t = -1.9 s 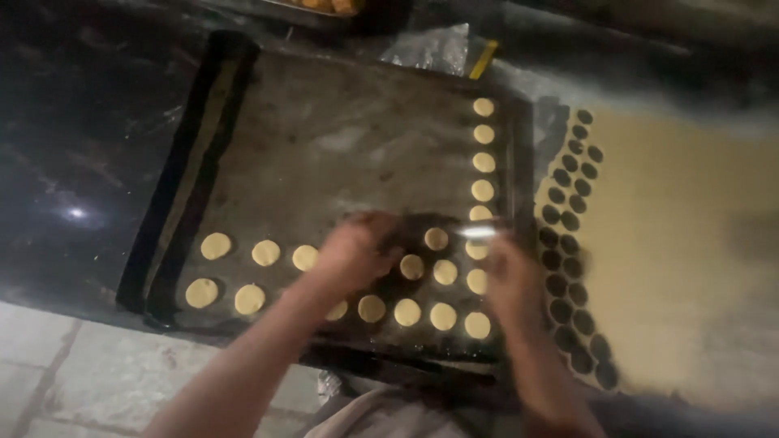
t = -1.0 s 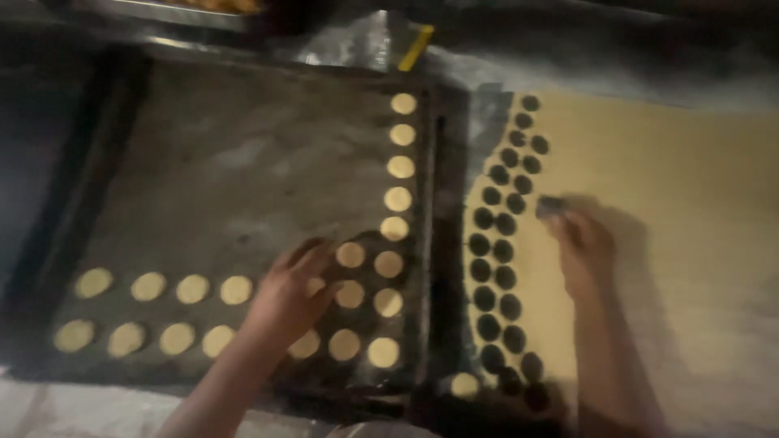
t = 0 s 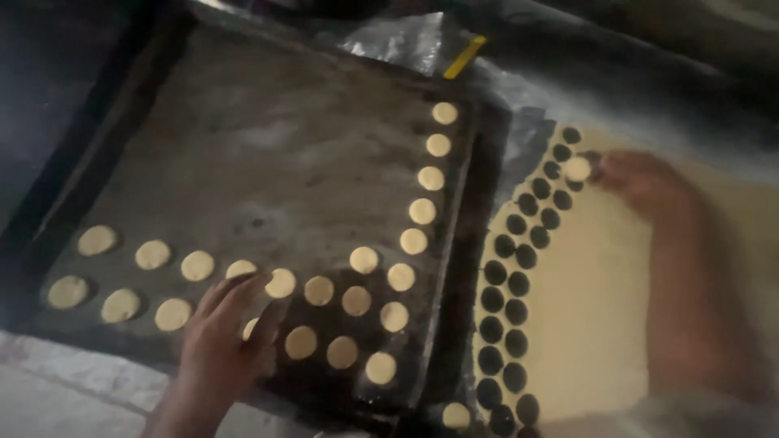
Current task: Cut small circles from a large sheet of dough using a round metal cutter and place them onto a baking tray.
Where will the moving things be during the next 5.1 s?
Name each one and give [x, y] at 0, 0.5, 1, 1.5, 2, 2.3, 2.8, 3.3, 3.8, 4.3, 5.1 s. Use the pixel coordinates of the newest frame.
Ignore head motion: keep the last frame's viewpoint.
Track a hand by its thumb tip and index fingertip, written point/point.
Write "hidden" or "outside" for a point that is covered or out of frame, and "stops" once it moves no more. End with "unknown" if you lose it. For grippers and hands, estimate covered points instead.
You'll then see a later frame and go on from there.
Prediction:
round metal cutter: [588, 167] [357, 231] [485, 241] [600, 158] [595, 137] [476, 191] [355, 222] [616, 405] outside [597, 432] [342, 243]
small dough circle: [577, 169] [338, 235] [319, 247] [329, 247] stops
small dough circle: hidden hidden hidden hidden [584, 138] [463, 189] [283, 234] [292, 236] [292, 242] stops
small dough circle: hidden hidden hidden hidden hidden hidden hidden hidden hidden [579, 431] [255, 230]
left hand: [277, 304]/[267, 272] [309, 258]/[315, 207] [320, 267]/[338, 220] [320, 265]/[324, 226] [288, 288]/[275, 243] [279, 244]/[275, 206] [285, 245]/[304, 203] [292, 253]/[303, 228] [297, 256]/[310, 207] [287, 253]/[295, 205] [257, 248]/[279, 199]
right hand: [599, 172]/[603, 162] [375, 243]/[373, 244] [494, 256]/[500, 250] [614, 167]/[614, 159] [597, 138]/[610, 137] [479, 201]/[488, 188] [367, 238]/[372, 236] [603, 415]/[609, 408] outside outside/[609, 427] [349, 267]/[356, 258]

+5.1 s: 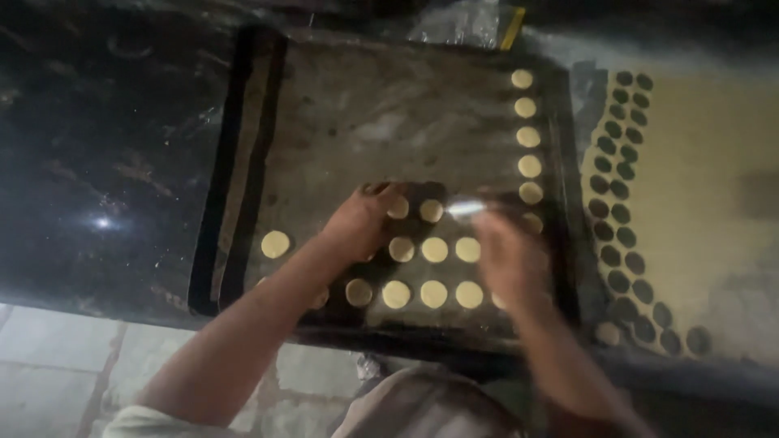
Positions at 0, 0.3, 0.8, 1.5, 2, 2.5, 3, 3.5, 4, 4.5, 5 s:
round metal cutter: [465, 209] [661, 289] [703, 324] [598, 283] [385, 197] [632, 264] [691, 297] [665, 274] [366, 194] [553, 222] [661, 289]
small dough circle: hidden hidden hidden [585, 287] [369, 203] [368, 210] [361, 213] stops
small dough circle: hidden hidden hidden hidden hidden hidden hidden [649, 278] [351, 198] [324, 215] [321, 211]
left hand: [385, 229]/[400, 182] [399, 233]/[404, 188] [387, 213]/[378, 181] [364, 216]/[355, 179] [347, 229]/[365, 178] [370, 229]/[374, 186] [340, 223]/[327, 194] [332, 220]/[323, 188] [320, 213]/[320, 165] [321, 232]/[332, 188] [318, 235]/[301, 190]
right hand: [478, 228]/[478, 221] [669, 315]/[671, 316] [719, 346]/[714, 331] [619, 283]/[605, 284] [391, 207]/[389, 204] [633, 280]/[638, 291] [697, 324]/[693, 301] [680, 277]/[671, 272] [383, 206]/[381, 200] [561, 235]/[562, 237] [697, 305]/[694, 298]

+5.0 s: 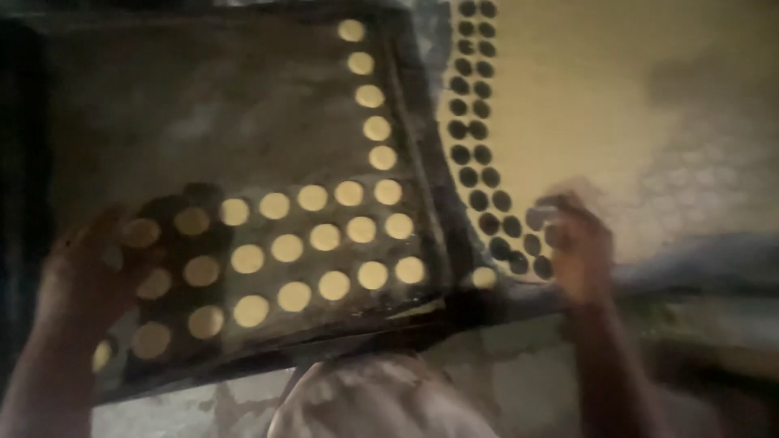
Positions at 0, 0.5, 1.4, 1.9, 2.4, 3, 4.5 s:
round metal cutter: [543, 217] [540, 187] [182, 199] [570, 210] [533, 183] [497, 169] [562, 202]
small dough circle: hidden [532, 193] [305, 214] [123, 230] [100, 239] stops
small dough circle: hidden hidden hidden hidden hidden [486, 171] [352, 159]
left hand: [161, 257]/[122, 211] [169, 259]/[122, 216] [103, 264]/[89, 206] [124, 250]/[110, 204] [218, 264]/[187, 228] [328, 202]/[324, 167] [329, 156]/[319, 132]
right hand: [574, 225]/[571, 219] [558, 190]/[560, 187] [202, 214]/[204, 204] [543, 222]/[550, 222] [542, 196]/[536, 186] [511, 170]/[505, 164] [571, 210]/[564, 200]

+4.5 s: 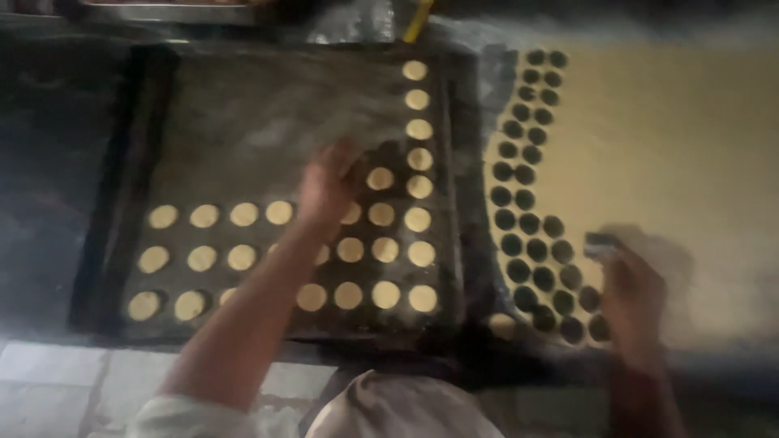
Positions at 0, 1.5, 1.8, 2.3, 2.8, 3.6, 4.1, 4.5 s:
round metal cutter: [600, 246] [597, 217] [600, 219] [560, 159] [529, 170] [564, 289] [584, 282] [607, 231]
small dough circle: hidden [526, 184] [483, 187] [410, 192] [313, 196] [346, 174] stops
small dough circle: hidden hidden hidden hidden [525, 173] [543, 189] stops
left hand: [358, 167]/[353, 144] [526, 216]/[532, 196] [528, 198]/[544, 179] [408, 185]/[402, 168] [311, 193]/[303, 170] [347, 175]/[356, 144] [344, 152]/[348, 138] [527, 197]/[535, 179]
right hand: [609, 255]/[603, 243] [616, 226]/[618, 221] [607, 222]/[596, 216] [570, 172]/[564, 157] [546, 164]/[543, 160] [576, 305]/[572, 303] [603, 296]/[600, 285] [624, 232]/[615, 223]

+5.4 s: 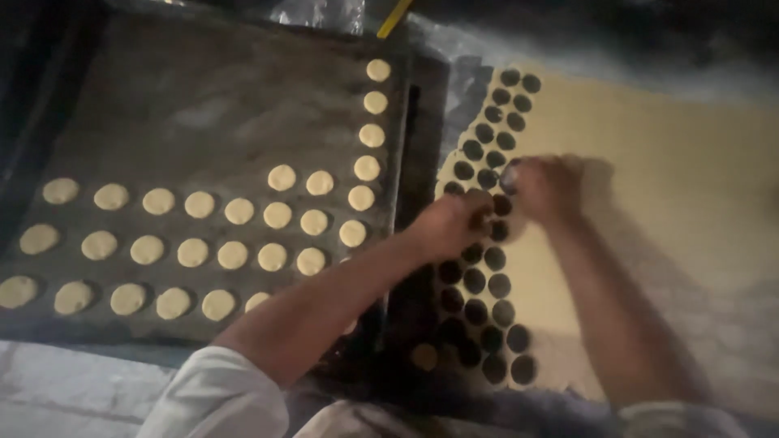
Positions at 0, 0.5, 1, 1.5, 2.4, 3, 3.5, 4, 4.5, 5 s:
round metal cutter: [512, 178] [387, 192] [247, 167] [409, 225] [514, 167] [522, 145] [546, 190] [591, 308] [604, 304] [593, 298]
small dough circle: [486, 217] [223, 178] [200, 169] [214, 170] [193, 169] stops
small dough circle: hidden [373, 189] [234, 170] stops
small dough circle: hidden hidden hidden hidden hidden [501, 167] [503, 171] [503, 171] [508, 179] [488, 155]
left hand: [481, 234]/[488, 211] [216, 176]/[220, 161] [187, 161]/[189, 146] [211, 172]/[217, 155] [182, 243]/[174, 213] [138, 269]/[128, 250] [276, 237]/[280, 216] [485, 190]/[480, 183] [513, 177]/[492, 174] [507, 177]/[514, 160]
right hand: [520, 183]/[519, 179] [399, 187]/[394, 187] [256, 176]/[261, 173] [415, 239]/[428, 235] [524, 179]/[524, 173] [537, 142]/[542, 137] [561, 202]/[565, 200] [606, 322]/[607, 305] [615, 316]/[608, 300] [611, 310]/[602, 293]

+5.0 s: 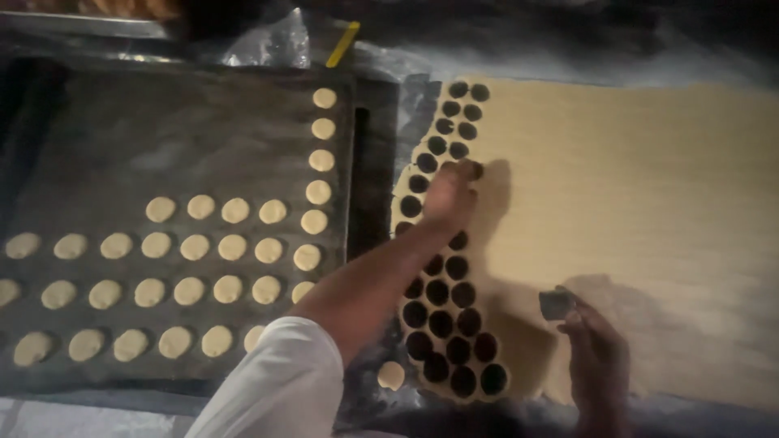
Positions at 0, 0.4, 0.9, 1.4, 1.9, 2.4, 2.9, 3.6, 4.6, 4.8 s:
round metal cutter: [556, 304] [539, 298] [475, 271] [458, 273] [467, 242] [475, 142] [489, 140] [111, 189] [512, 157] [497, 130]
small dough circle: [441, 171] [415, 151] [115, 211] [122, 210] [61, 215] stops
small dough circle: hidden hidden hidden hidden hidden hidden [472, 145] [83, 198] [25, 215] [25, 215]
left hand: [466, 190]/[472, 173] [418, 168]/[410, 140] [120, 206]/[112, 181] [128, 196]/[135, 180] [79, 212]/[85, 203] [37, 319]/[29, 321] [17, 308]/[3, 300] outside outside [9, 347]/outside
right hand: [572, 315]/[565, 298] [553, 305]/[548, 292] [488, 280]/[491, 276] [466, 285]/[473, 282] [478, 252]/[481, 253] [483, 152]/[482, 143] [500, 131]/[504, 124] [116, 189]/[128, 187] [518, 159]/[526, 168] [508, 137]/[503, 130]

